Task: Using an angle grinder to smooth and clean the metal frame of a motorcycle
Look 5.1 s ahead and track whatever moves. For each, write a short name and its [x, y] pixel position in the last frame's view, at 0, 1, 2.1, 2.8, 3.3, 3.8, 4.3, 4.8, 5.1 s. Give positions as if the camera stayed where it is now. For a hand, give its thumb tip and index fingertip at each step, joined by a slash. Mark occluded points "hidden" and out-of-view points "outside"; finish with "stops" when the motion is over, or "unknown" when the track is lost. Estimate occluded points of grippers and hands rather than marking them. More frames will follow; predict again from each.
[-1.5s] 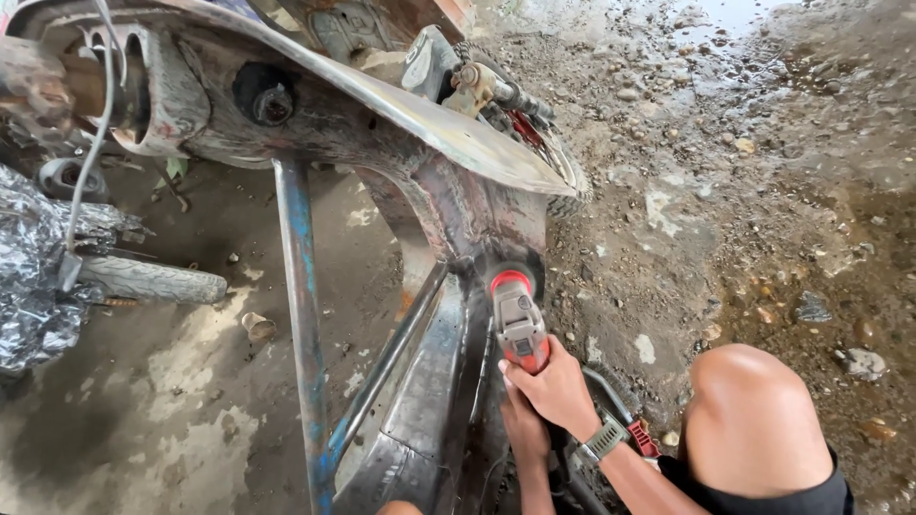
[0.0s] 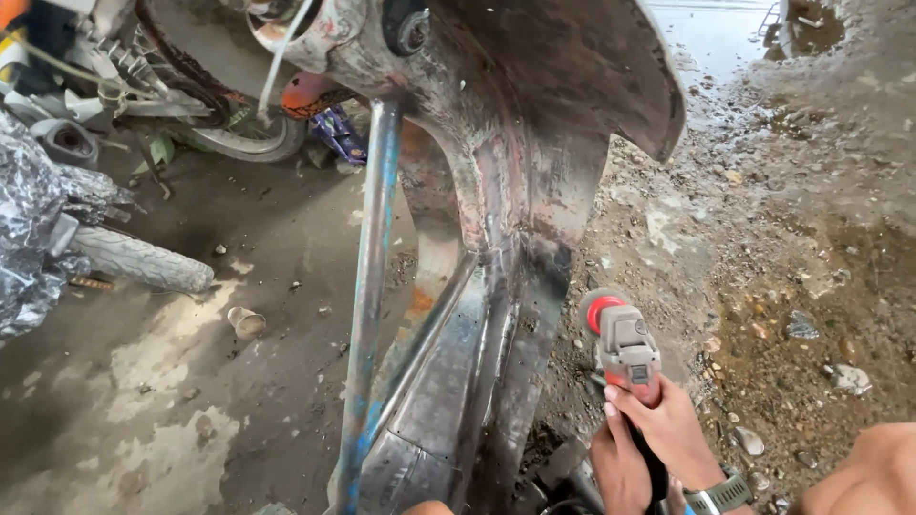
red and grey angle grinder: [628, 353] [684, 331] [552, 337] [541, 318] [542, 314] stops
left hand: [611, 403]/[645, 423] [649, 367]/[649, 396] [542, 388]/[580, 403] [523, 357]/[561, 358] [525, 355]/[558, 359] [525, 345]/[568, 371] stops
right hand: [609, 392]/[612, 388] [658, 353]/[655, 362] [536, 379]/[563, 386] [525, 350]/[535, 347] [524, 342]/[534, 338] [526, 335]/[533, 329] [526, 334]/[532, 330] [525, 336]/[533, 343] [526, 336]/[534, 340]

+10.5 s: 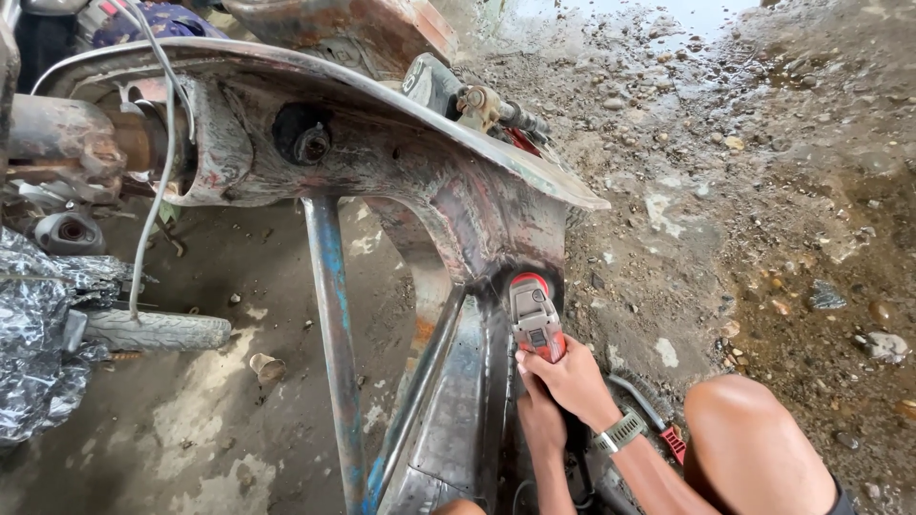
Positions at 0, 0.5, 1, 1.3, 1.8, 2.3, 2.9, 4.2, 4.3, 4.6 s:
left hand: [524, 362]/[568, 385] [525, 362]/[568, 383] [525, 362]/[567, 374] [525, 362]/[566, 374] [525, 362]/[569, 382] [526, 362]/[568, 375] [530, 368]/[559, 367] [527, 370]/[552, 373] [527, 370]/[555, 376] [525, 368]/[565, 382]

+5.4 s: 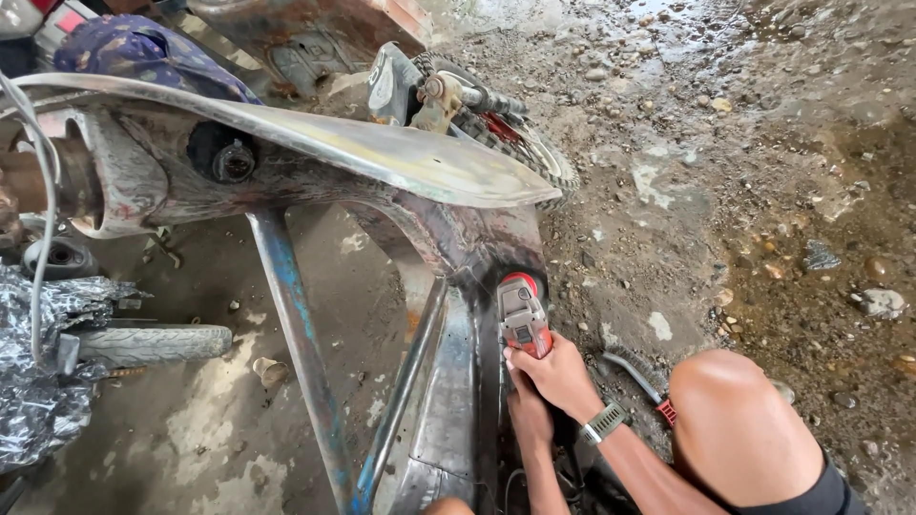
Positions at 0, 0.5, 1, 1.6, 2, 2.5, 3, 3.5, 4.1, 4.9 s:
red and grey angle grinder: [524, 320] [524, 320] [525, 320] [527, 324] [528, 325] [507, 335] [524, 325] [526, 321] [528, 326] [530, 327]
left hand: [512, 364]/[546, 372] [515, 364]/[543, 368] [513, 360]/[555, 381] [526, 370]/[527, 362] [515, 366]/[552, 374] [504, 380]/[537, 384] [514, 363]/[554, 377] [515, 362]/[556, 378] [515, 368]/[544, 375] [517, 368]/[553, 384]
right hand: [511, 353]/[518, 349] [509, 353]/[516, 344] [511, 354]/[517, 345] [514, 358]/[521, 355] [513, 358]/[521, 354] [502, 374]/[514, 365] [512, 359]/[523, 358] [515, 355]/[520, 344] [515, 358]/[520, 355] [521, 362]/[532, 368]

